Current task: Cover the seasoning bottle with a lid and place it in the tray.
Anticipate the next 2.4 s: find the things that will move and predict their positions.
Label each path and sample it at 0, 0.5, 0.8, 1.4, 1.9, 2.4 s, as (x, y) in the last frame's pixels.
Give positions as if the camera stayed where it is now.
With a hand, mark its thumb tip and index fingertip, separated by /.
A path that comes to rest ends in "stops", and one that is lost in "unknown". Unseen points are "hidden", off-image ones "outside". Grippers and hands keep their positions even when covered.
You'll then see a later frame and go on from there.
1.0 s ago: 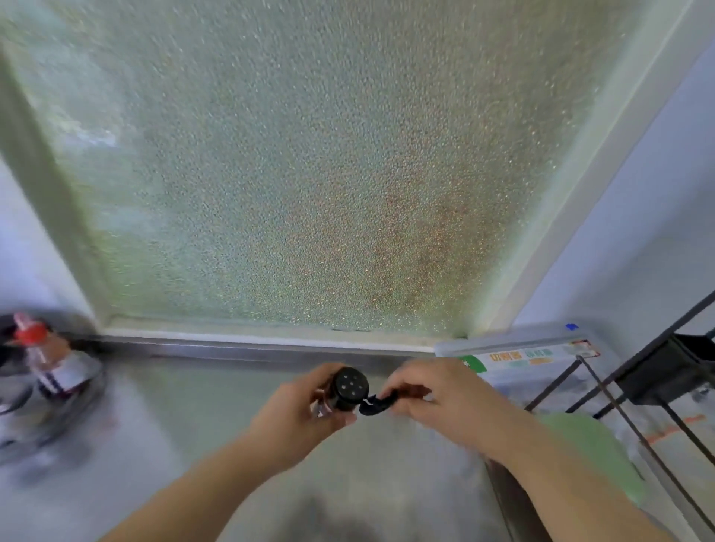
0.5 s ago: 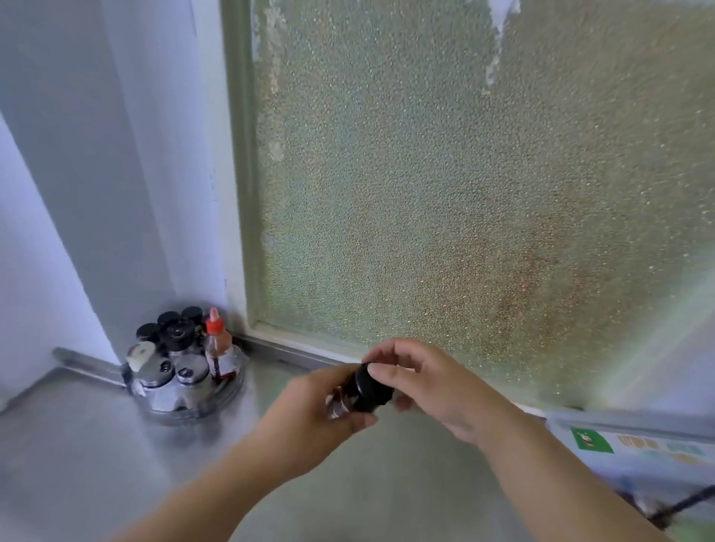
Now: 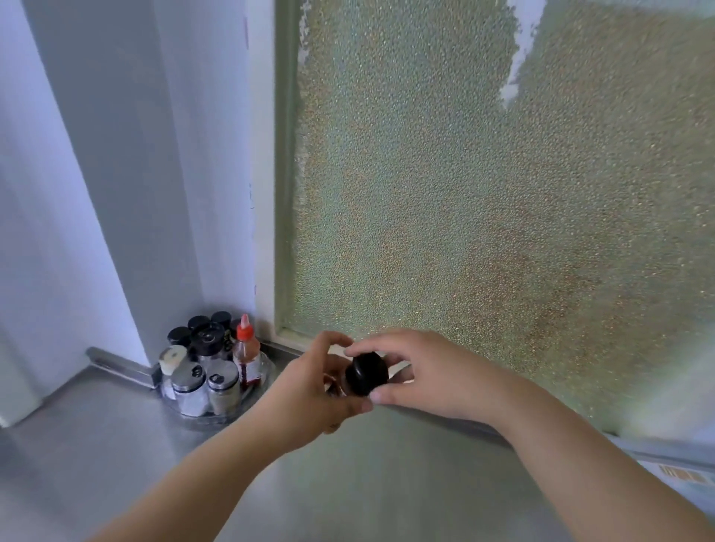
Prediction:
small clear seasoning bottle: (351, 380) (324, 369) (314, 374) (287, 376) (266, 420) (244, 365)
black round bottle lid: (368, 372) (345, 360) (333, 364) (304, 365) (274, 407) (247, 352)
left hand: (373, 403)/(360, 350) (352, 395)/(331, 326) (344, 401)/(323, 330) (318, 400)/(297, 337) (285, 436)/(265, 383) (186, 387)/(187, 369)
right hand: (363, 395)/(338, 347) (332, 379)/(324, 348) (320, 381)/(312, 350) (297, 393)/(273, 347) (260, 423)/(260, 389) (245, 364)/(240, 343)

